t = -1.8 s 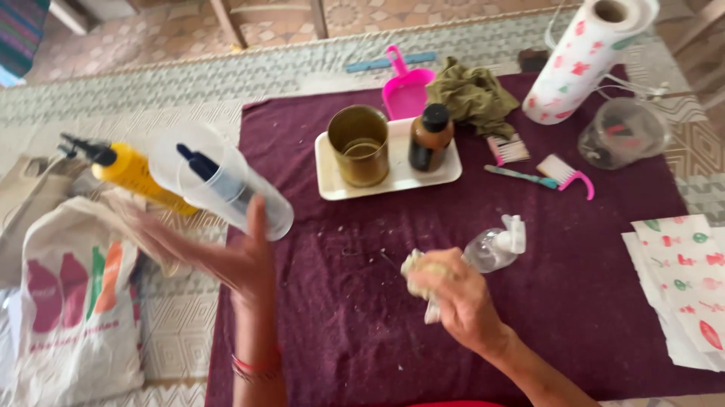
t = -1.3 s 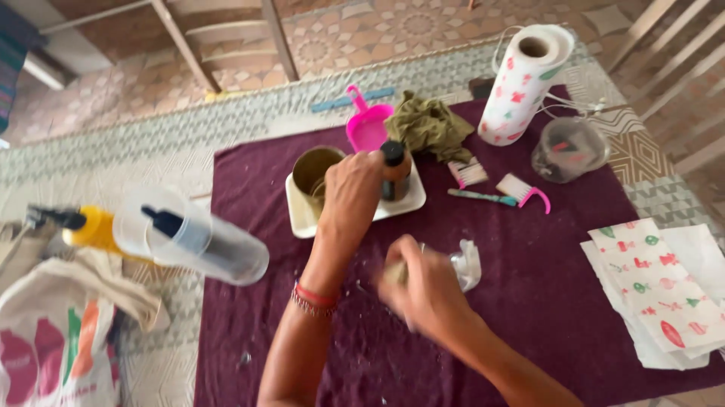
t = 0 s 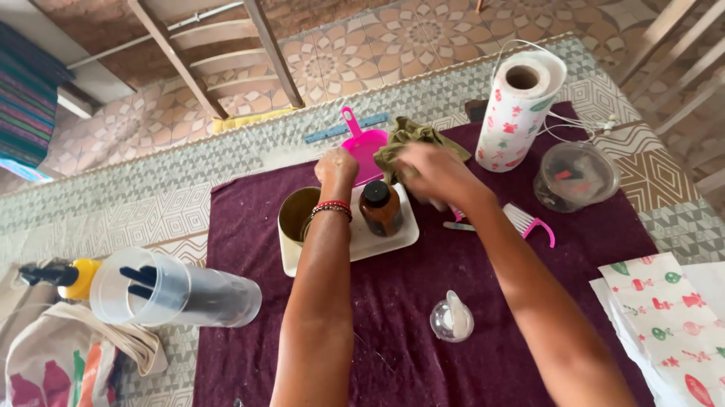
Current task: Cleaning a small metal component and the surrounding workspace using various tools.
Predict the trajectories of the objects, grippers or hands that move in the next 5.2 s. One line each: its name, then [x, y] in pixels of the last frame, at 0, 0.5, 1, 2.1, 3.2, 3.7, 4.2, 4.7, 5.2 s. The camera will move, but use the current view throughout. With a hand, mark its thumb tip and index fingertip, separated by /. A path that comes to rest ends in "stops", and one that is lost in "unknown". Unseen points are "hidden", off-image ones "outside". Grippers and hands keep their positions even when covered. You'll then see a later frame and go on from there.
pink dustpan: [366, 153] [355, 120] [213, 405] outside outside outside outside stops
small cream rag: [408, 181] [382, 115] [200, 353] [265, 388] outside outside [305, 370] stops
left hand: [344, 160]/[343, 162] [321, 128]/[323, 126] [232, 363]/[188, 310] outside unknown
right hand: [397, 181]/[396, 167] [365, 120]/[379, 112] [202, 354]/[220, 346] [302, 378]/[296, 379] [330, 396]/outside [339, 379]/[328, 399] [295, 317]/[293, 308] [290, 319]/[297, 318] [326, 355]/[334, 341]

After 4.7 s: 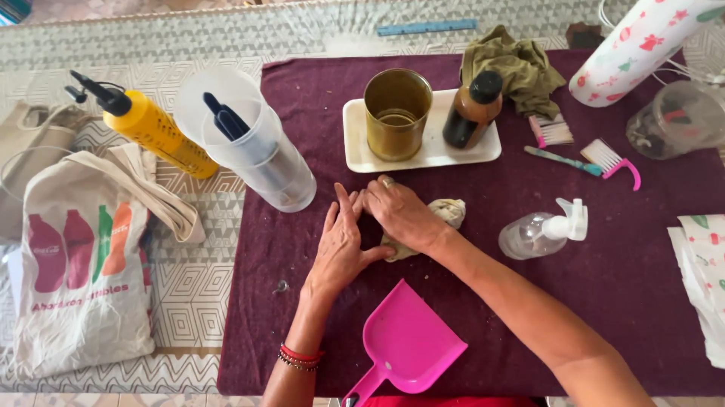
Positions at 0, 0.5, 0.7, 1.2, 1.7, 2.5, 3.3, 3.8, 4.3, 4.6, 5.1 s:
pink dustpan: [410, 339] [410, 339] [410, 339] [410, 339] [410, 339] outside [396, 373] [386, 384] [383, 392] [378, 397] [442, 374]
small cream rag: [425, 230] [425, 230] [425, 230] [456, 223] [477, 253] [431, 315] [430, 248] [412, 315] [387, 367] [397, 372] [490, 341]
small clear spray bottle: [540, 233] [540, 233] [540, 233] [535, 228] [434, 172] [443, 177] stops
left hand: [396, 259]/[343, 186] [368, 262]/[352, 216] [394, 277]/[397, 246] [431, 221]/[433, 195] [443, 264]/[466, 233] [364, 394]/[367, 359] [354, 349]/[373, 312] [346, 362]/[366, 324] [345, 366]/[363, 325] [351, 366]/[374, 329] [422, 336]/[438, 309]
right hand: [366, 207]/[370, 209] [408, 245]/[418, 233] [419, 251]/[418, 214] [519, 241]/[593, 209] [428, 196]/[456, 152] [427, 301]/[419, 292] [433, 251]/[421, 236] [416, 323]/[406, 321] [412, 353]/[388, 353] [413, 371]/[397, 368] [478, 345]/[469, 343]

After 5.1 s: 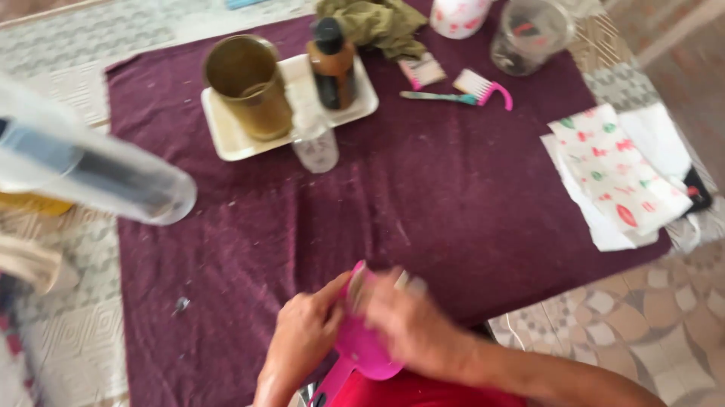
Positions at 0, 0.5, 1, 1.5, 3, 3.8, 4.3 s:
pink dustpan: [365, 337] [368, 335] [301, 339] [281, 347] [261, 350] [252, 371] [290, 351]
small cream rag: [361, 291] [358, 263] [281, 279] [237, 295] [178, 313] [150, 347] [226, 291]
left hand: [336, 307]/[349, 275] [322, 317]/[336, 279] [257, 333]/[262, 294] [233, 350]/[235, 311] [216, 369]/[205, 331] [208, 399]/[194, 365] [244, 352]/[241, 312]
right hand: [377, 298]/[368, 299] [377, 262]/[367, 268] [290, 271]/[281, 281] [242, 302]/[249, 308] [198, 317]/[200, 330] [182, 336]/[172, 345] [246, 295]/[238, 304]

